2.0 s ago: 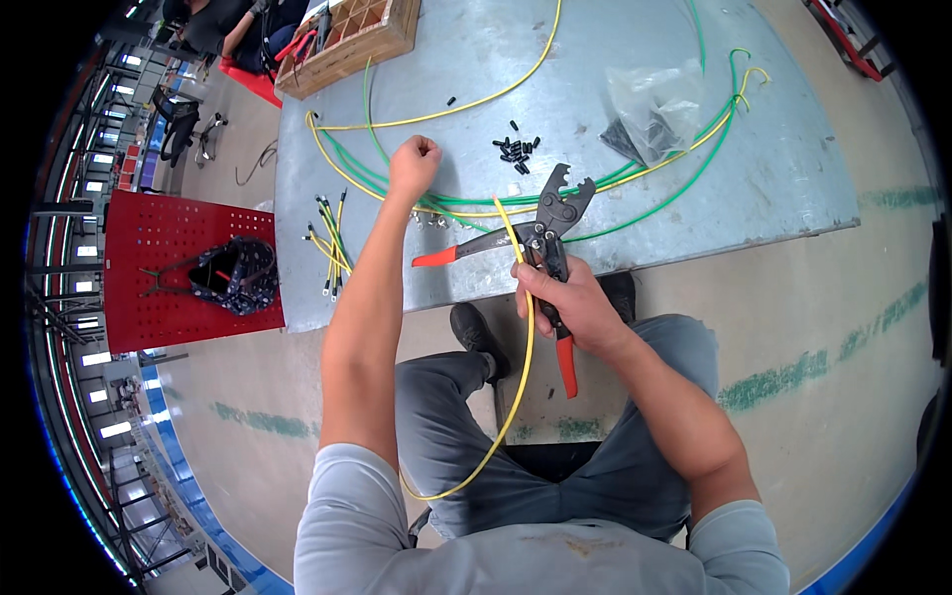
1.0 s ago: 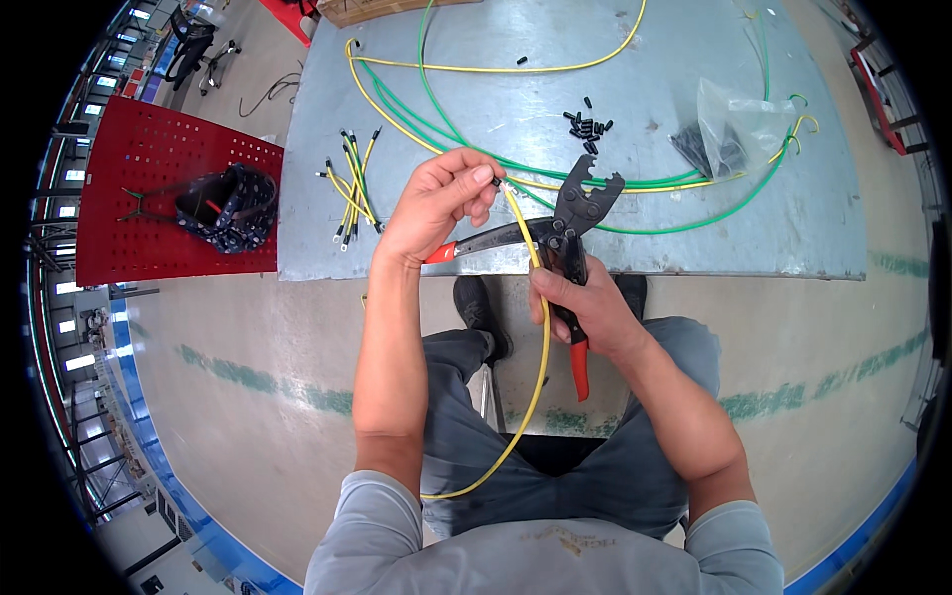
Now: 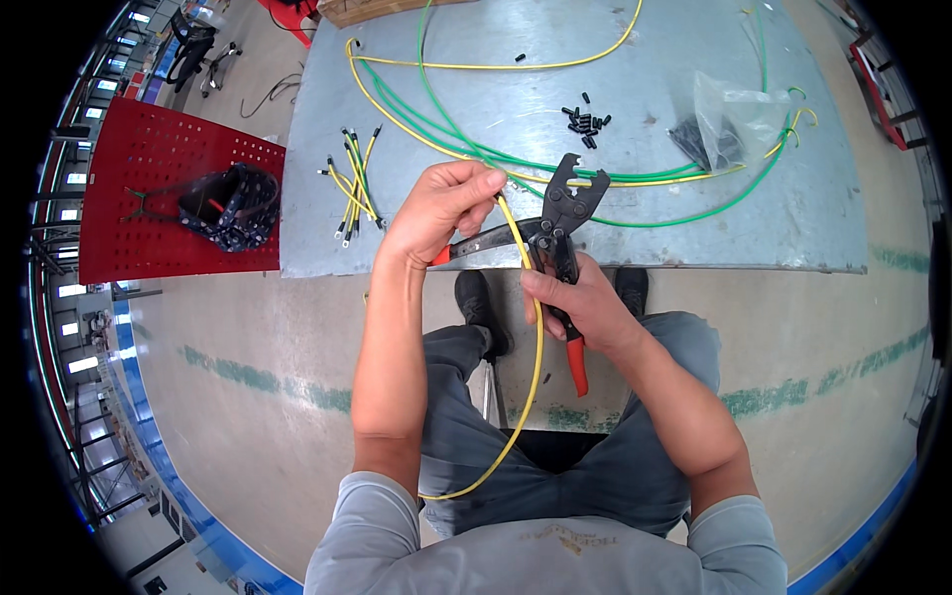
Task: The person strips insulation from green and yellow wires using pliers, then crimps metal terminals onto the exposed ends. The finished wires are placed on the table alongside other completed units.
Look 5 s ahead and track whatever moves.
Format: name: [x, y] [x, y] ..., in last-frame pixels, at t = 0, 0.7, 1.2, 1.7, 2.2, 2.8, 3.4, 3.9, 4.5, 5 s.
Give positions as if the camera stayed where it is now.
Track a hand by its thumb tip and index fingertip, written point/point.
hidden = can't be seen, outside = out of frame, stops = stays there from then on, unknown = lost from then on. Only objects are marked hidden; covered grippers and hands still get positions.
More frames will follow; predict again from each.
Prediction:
crimping pliers with red handles: [553, 235] [538, 238] [572, 229] [572, 225] [572, 216] [547, 228] [593, 197] [547, 267] [543, 263] [546, 258]
long yellow-green wire: [535, 375] [526, 374] [544, 364] [542, 362] [530, 354] [450, 350] [467, 362] [454, 347] [465, 352] [472, 354]
small black insulating sleeve: [498, 193] [495, 220] [532, 206] [532, 201] [536, 190] hidden hidden hidden hidden hidden
metal ring terminal: hidden hidden hidden hidden [532, 173] [463, 163] [493, 180] [519, 196] [540, 201] [543, 196]
left hand: [501, 173]/[501, 194] [487, 208]/[505, 215] [456, 189]/[448, 178] [447, 167]/[439, 163] [522, 196]/[533, 190] [455, 174]/[460, 176] [522, 208]/[524, 215] [505, 195]/[518, 187] [510, 205]/[524, 196] [517, 201]/[523, 190]
right hand: [526, 274]/[533, 296] [513, 280]/[522, 295] [547, 266]/[546, 279] [546, 262]/[550, 284] [538, 255]/[543, 259] [533, 249]/[534, 257] [576, 219]/[550, 182] [558, 305]/[504, 305] [550, 294]/[497, 297] [552, 290]/[499, 288]

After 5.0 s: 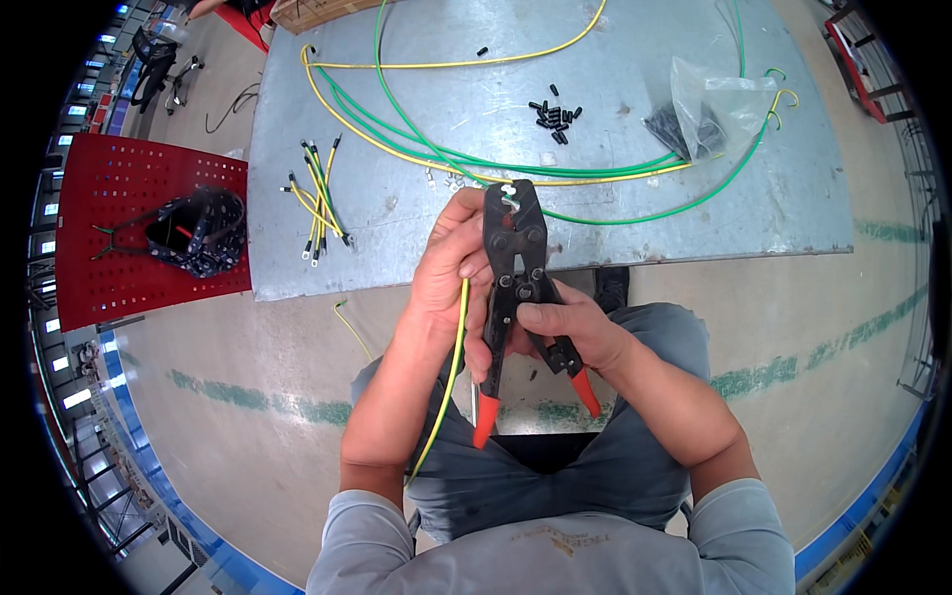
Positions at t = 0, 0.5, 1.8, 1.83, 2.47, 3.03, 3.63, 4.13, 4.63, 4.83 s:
crimping pliers with red handles: [519, 277] [513, 280] [512, 279] [513, 279] [546, 273] [545, 344] [546, 339] [549, 352] stops
long yellow-green wire: [451, 381] [453, 381] [458, 380] [457, 380] [442, 457] [483, 349] [411, 471] [406, 458] stops
metal ring terminal: [512, 207] [506, 211] [505, 209] [506, 209] [529, 217] [499, 306] [501, 303] [505, 315] stops
left hand: [485, 215]/[490, 202] [482, 212]/[490, 199] [491, 214]/[495, 189] [491, 212]/[497, 183] [447, 312]/[464, 317] [488, 369]/[490, 349] [492, 335]/[488, 321] [493, 345]/[490, 334] stops
right hand: [527, 312]/[472, 310] [524, 313]/[471, 323] [519, 315]/[476, 329] [518, 315]/[476, 326] [532, 314]/[516, 309] [544, 386]/[536, 376] [544, 374]/[541, 369] [546, 384]/[542, 382] stops

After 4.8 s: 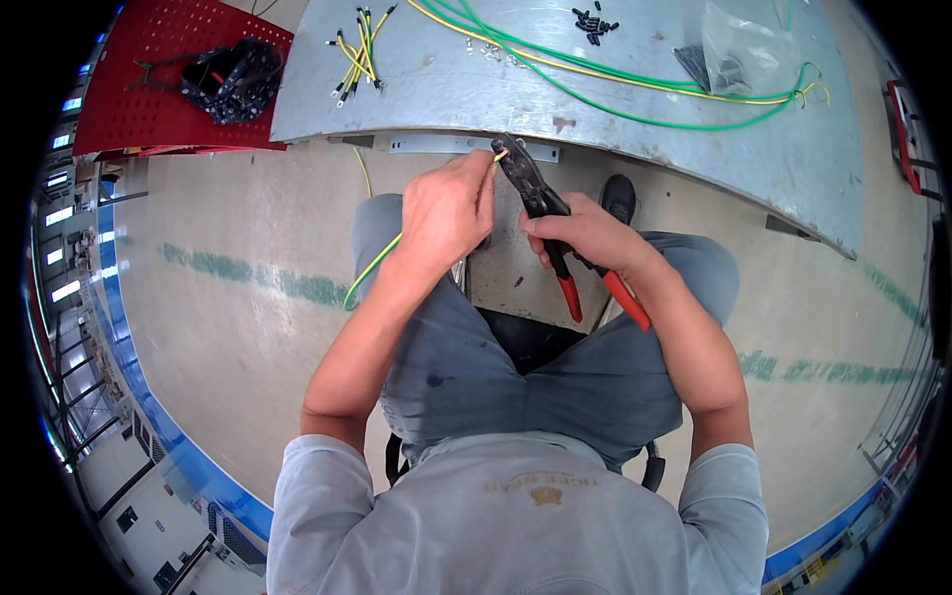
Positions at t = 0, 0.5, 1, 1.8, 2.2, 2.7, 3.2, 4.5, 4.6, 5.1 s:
crimping pliers with red handles: [541, 199] [539, 210] [535, 221] [492, 224] [477, 204] [488, 205] [498, 198] [494, 221] [493, 224] [484, 196]
long yellow-green wire: [367, 269] [374, 277] [489, 184] [372, 289] [363, 278] [429, 182] [451, 174] [387, 298] [387, 298] [368, 279]
small black insulating sleeve: hidden hidden hidden [425, 208] [424, 183] hidden hidden [432, 216] [428, 221] [422, 184]
metal ring terminal: [506, 152] [510, 161] [506, 171] [453, 173] [449, 157] [457, 158] [465, 159] [457, 177] [453, 181] [447, 151]
left hand: [492, 171]/[490, 162] [494, 184]/[487, 178] [495, 190]/[499, 167] [576, 302]/[566, 272] [550, 265]/[546, 271] [447, 183]/[440, 180] [454, 179]/[452, 171] [575, 279]/[559, 247] [571, 275]/[556, 249] [520, 262]/[505, 248]
right hand: [529, 227]/[526, 232] [532, 235]/[544, 227] [532, 244]/[537, 235] [489, 233]/[496, 224] [469, 217]/[479, 208] [485, 224]/[497, 213] [494, 222]/[493, 200] [484, 246]/[496, 225] [482, 243]/[496, 226] [472, 209]/[484, 204]

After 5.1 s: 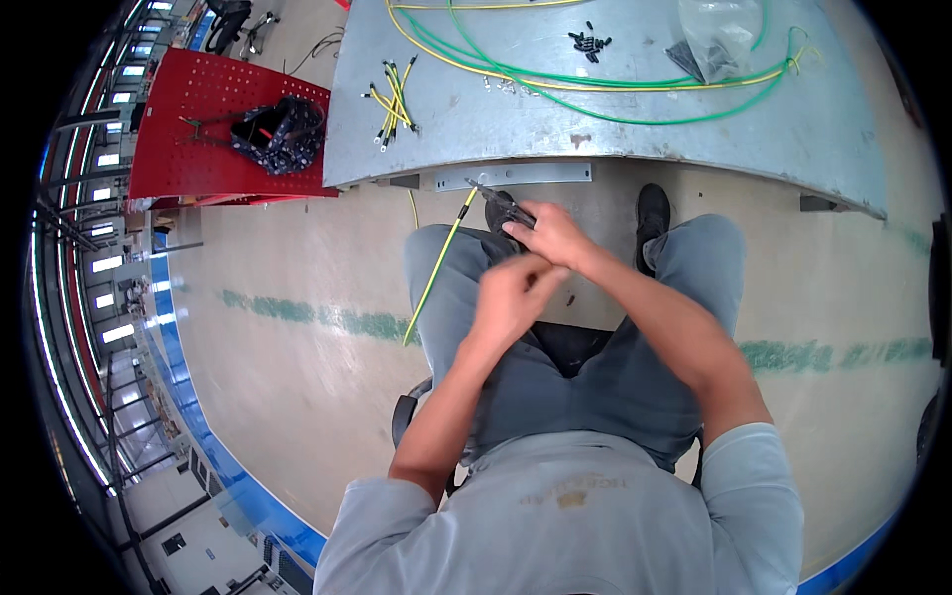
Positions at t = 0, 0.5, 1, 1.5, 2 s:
crimping pliers with red handles: [519, 216] [551, 218] [564, 164] [574, 161] [561, 178]
long yellow-green wire: [422, 299] [464, 202] [511, 222] [474, 298] [473, 303]
small black insulating sleeve: [463, 211] [460, 214] [504, 236] [515, 236] [520, 237]
metal ring terminal: [480, 180] [474, 177] [526, 198] [537, 202] [529, 224]
left hand: [555, 268]/[542, 258] [467, 224]/[478, 231] [502, 239]/[516, 251] [513, 242]/[522, 248] [517, 238]/[529, 255]
right hand: [509, 228]/[521, 223] [549, 234]/[568, 233] [532, 207]/[539, 217] [544, 196]/[550, 211] [536, 215]/[540, 223]

